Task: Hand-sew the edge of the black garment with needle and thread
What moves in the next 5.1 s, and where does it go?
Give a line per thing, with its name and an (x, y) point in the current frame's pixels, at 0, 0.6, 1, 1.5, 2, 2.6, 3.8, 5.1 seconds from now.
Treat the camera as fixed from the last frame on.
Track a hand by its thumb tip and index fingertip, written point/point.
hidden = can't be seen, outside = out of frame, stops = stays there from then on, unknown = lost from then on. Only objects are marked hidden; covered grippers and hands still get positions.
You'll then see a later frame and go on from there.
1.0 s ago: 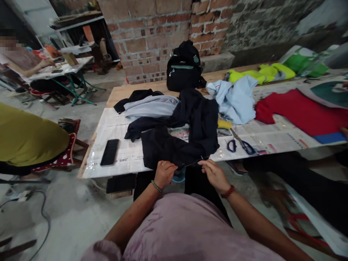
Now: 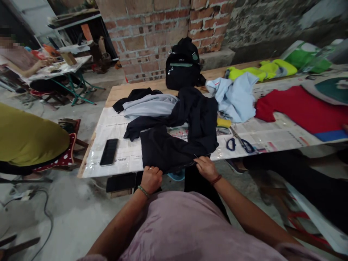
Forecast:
black garment: (182, 147) (181, 146) (180, 146) (180, 146) (179, 148) (179, 148) (170, 135) (177, 137)
sewing needle with white thread: (196, 157) (196, 155) (197, 153) (197, 153) (196, 154) (194, 149) (179, 117) (190, 114)
left hand: (162, 175)/(162, 176) (152, 181)/(155, 180) (157, 182)/(159, 183) (158, 191)/(162, 187) (157, 173)/(154, 173) (156, 183)/(154, 183) (155, 169)/(153, 155) (173, 171)/(171, 159)
right hand: (197, 162)/(193, 160) (198, 161)/(194, 160) (198, 157)/(195, 156) (198, 160)/(194, 158) (198, 160)/(193, 158) (195, 156)/(191, 154) (182, 120)/(178, 120) (193, 118)/(187, 118)

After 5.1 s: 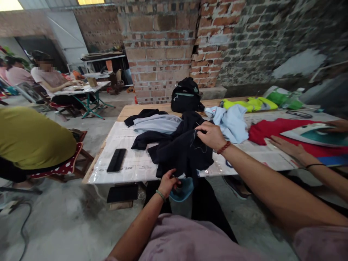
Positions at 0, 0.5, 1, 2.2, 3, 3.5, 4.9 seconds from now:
black garment: (184, 146) (183, 146) (181, 146) (186, 145) (189, 152) stops
sewing needle with white thread: (196, 128) (189, 122) (186, 122) (198, 122) (199, 162) (199, 161) (180, 170)
left hand: (178, 179)/(176, 169) (178, 176)/(179, 171) (174, 172)/(174, 170) (170, 168)/(171, 165) (150, 176)/(155, 174) (165, 172)/(164, 170) (177, 167)/(178, 167)
right hand: (198, 130)/(193, 131) (189, 127)/(185, 127) (186, 126)/(182, 127) (199, 127)/(195, 127) (200, 166)/(197, 165) (201, 167)/(197, 165) (183, 174)/(180, 171)

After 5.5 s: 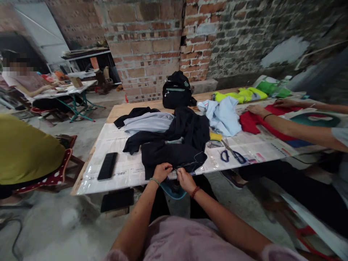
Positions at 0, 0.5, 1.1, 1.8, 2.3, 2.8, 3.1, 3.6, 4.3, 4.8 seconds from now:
sewing needle with white thread: (176, 170) (174, 169) (172, 169) (172, 169) (172, 169) (172, 168) (171, 168) (172, 168) (171, 164) (172, 164)
right hand: (178, 172)/(177, 173) (176, 171)/(175, 172) (174, 170)/(172, 172) (175, 172)/(171, 171) (174, 171)/(172, 171) (174, 169)/(171, 171) (173, 169)/(171, 171) (175, 169)/(172, 171) (184, 164)/(181, 166) (205, 154)/(204, 155)

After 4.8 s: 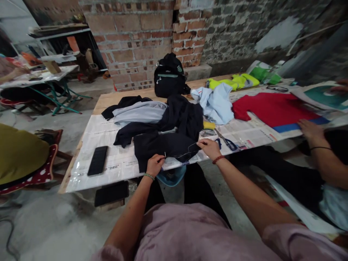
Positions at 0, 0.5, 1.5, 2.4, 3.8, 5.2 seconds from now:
right hand: (198, 143)/(197, 144) (208, 144)/(207, 145) (163, 155)/(164, 156) (165, 153)/(166, 153) stops

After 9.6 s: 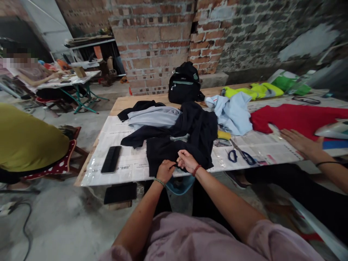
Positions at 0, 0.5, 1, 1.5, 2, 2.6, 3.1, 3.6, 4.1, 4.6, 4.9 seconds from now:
sewing needle with white thread: (177, 161) (171, 158) (189, 145) (214, 123) (230, 109) (245, 101) (260, 94) (279, 84) (188, 144) (189, 158) (188, 160)
right hand: (178, 153)/(179, 153) (175, 156)/(174, 157) (195, 152)/(191, 155) (219, 127)/(212, 126) (233, 114)/(228, 112) (248, 106)/(245, 103) unknown

